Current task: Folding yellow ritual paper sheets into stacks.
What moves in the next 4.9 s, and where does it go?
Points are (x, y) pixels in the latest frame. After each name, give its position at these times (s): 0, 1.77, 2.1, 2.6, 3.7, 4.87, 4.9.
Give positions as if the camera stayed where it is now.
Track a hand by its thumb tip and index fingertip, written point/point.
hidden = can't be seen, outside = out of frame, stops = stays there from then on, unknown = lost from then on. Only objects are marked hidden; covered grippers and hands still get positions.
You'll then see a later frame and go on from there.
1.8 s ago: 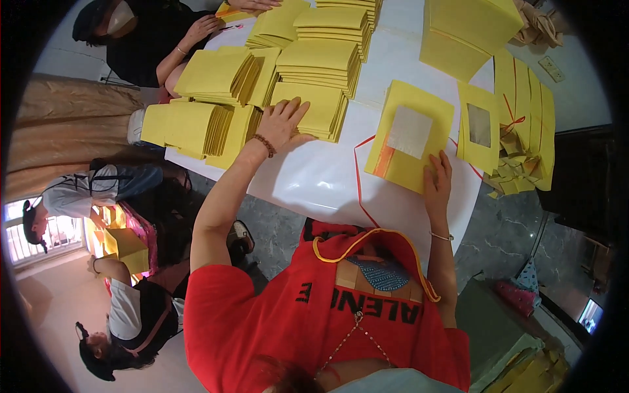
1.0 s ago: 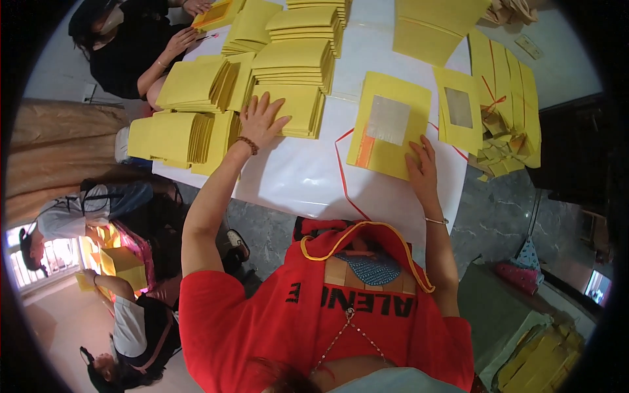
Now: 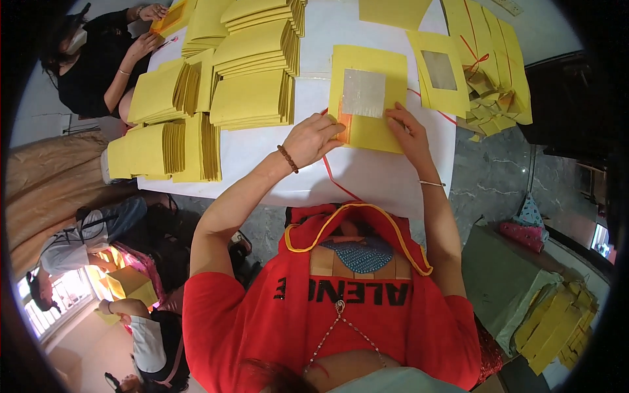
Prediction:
yellow ritual paper with silver foil: (367, 98) (369, 91) (365, 96) (363, 113) (363, 102) (367, 97) (367, 97)
left hand: (338, 143)/(342, 129) (335, 118)/(339, 95) (327, 117)/(340, 104) (333, 136)/(338, 128) (337, 102)/(329, 100) (365, 140)/(369, 121) (363, 136)/(368, 115)
right hand: (391, 123)/(386, 114) (395, 125)/(391, 112) (397, 129)/(391, 112) (395, 146)/(391, 134) (390, 111)/(398, 102) (358, 117)/(361, 93) (358, 117)/(361, 92)

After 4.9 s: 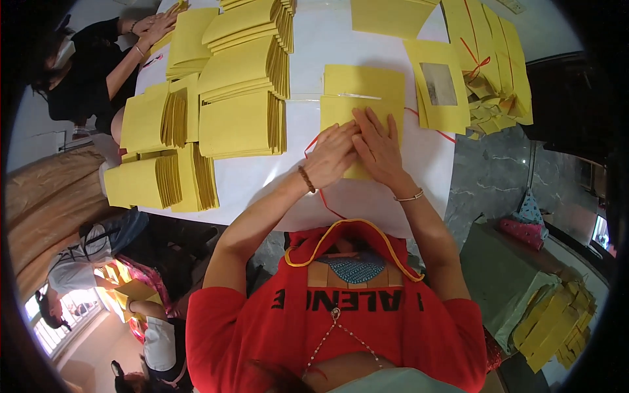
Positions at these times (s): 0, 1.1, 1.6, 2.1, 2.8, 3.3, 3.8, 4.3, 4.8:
yellow ritual paper with silver foil: (362, 123) (360, 129) (359, 124) (218, 141) (233, 133) stops
left hand: (358, 161)/(363, 138) (350, 152)/(355, 124) (367, 138)/(371, 116) (232, 136)/(239, 112) (255, 151)/(253, 118) (249, 147)/(245, 118) (289, 171)/(291, 153) (325, 185)/(318, 165) (323, 184)/(318, 167)
right hand: (352, 142)/(356, 114) (359, 142)/(377, 106) (402, 120)/(417, 94) (407, 140)/(416, 121) (411, 169)/(425, 153) (403, 179)/(419, 164) unknown

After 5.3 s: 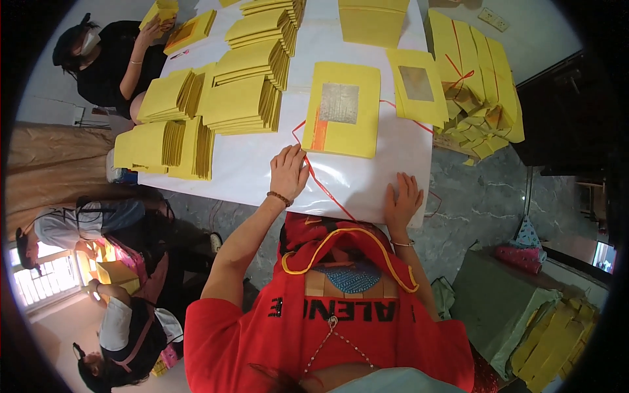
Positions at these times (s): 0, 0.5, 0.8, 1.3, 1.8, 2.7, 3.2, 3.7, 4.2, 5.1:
yellow ritual paper with silver foil: (341, 108) (341, 108) (345, 108) (347, 110) (344, 110) (345, 106) (345, 106) (344, 109) (343, 129) (346, 112)
left hand: (307, 168)/(303, 152) (307, 135)/(304, 123) (324, 129)/(313, 118) (326, 128)/(317, 117) (314, 134)/(314, 119) (319, 134)/(316, 134) (319, 130)/(319, 127) (315, 130)/(324, 118) (304, 148)/(321, 139) (317, 121)/(313, 133)
right hand: (390, 189)/(399, 175) (395, 145)/(399, 138) (379, 130)/(386, 121) (377, 125)/(380, 118) (368, 144)/(367, 131) (381, 131)/(365, 131) (369, 135)/(371, 126) (369, 139)/(371, 121) (375, 157)/(370, 146) (372, 126)/(379, 113)

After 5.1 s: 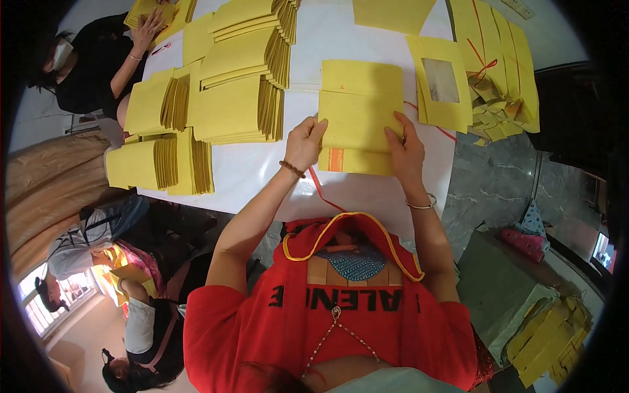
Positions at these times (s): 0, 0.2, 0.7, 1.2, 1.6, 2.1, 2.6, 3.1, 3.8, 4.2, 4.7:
yellow ritual paper with silver foil: (360, 121) (358, 120) (360, 119) (359, 119) (358, 118) (359, 117) (361, 116) (359, 115) (364, 101) (229, 102) (236, 101)
left hand: (324, 124)/(321, 136) (324, 126)/(317, 136) (326, 122)/(319, 127) (370, 165)/(377, 131) (366, 168)/(373, 135) (344, 133)/(354, 108) (345, 146)/(343, 107) (344, 143)/(349, 110) (361, 121)/(362, 105) (213, 123)/(217, 101) (219, 125)/(226, 104)
right hand: (388, 132)/(396, 115) (389, 127)/(397, 113) (385, 127)/(393, 118) (384, 126)/(391, 117) (372, 134)/(380, 112) (349, 141)/(356, 113) (358, 136)/(367, 107) (363, 132)/(384, 99) (421, 133)/(429, 113) (418, 173)/(429, 156) (423, 188)/(434, 175)

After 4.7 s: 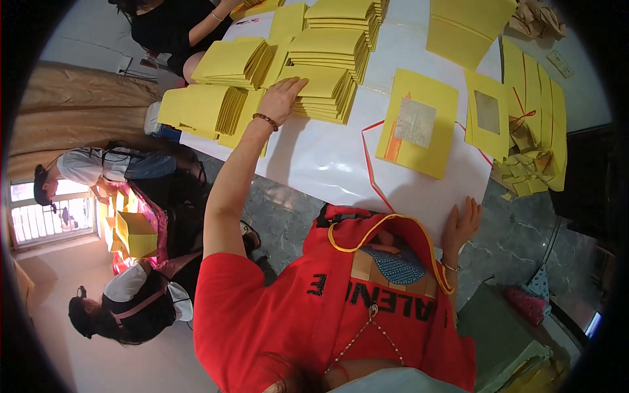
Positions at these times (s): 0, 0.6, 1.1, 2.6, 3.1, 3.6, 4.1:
left hand: (292, 97)/(305, 80) (304, 106)/(307, 81) (299, 99)/(305, 84) (313, 115)/(316, 83) (311, 113)/(314, 85) stops

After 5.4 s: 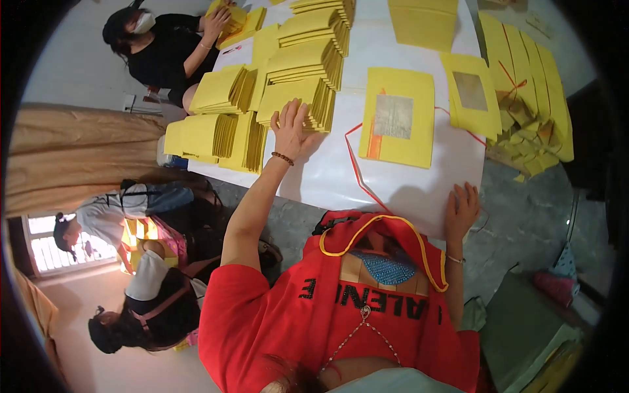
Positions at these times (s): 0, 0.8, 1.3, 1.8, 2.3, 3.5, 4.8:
left hand: (315, 131)/(304, 105) (324, 124)/(322, 107) (362, 143)/(360, 128) (374, 130)/(363, 113) (374, 130)/(365, 114) (372, 161)/(378, 144) (367, 131)/(366, 133)
right hand: (453, 194)/(457, 185) (454, 187)/(458, 177) (439, 162)/(442, 150) (429, 137)/(437, 125) (426, 137)/(434, 123) (424, 139)/(422, 132) (433, 139)/(428, 125)

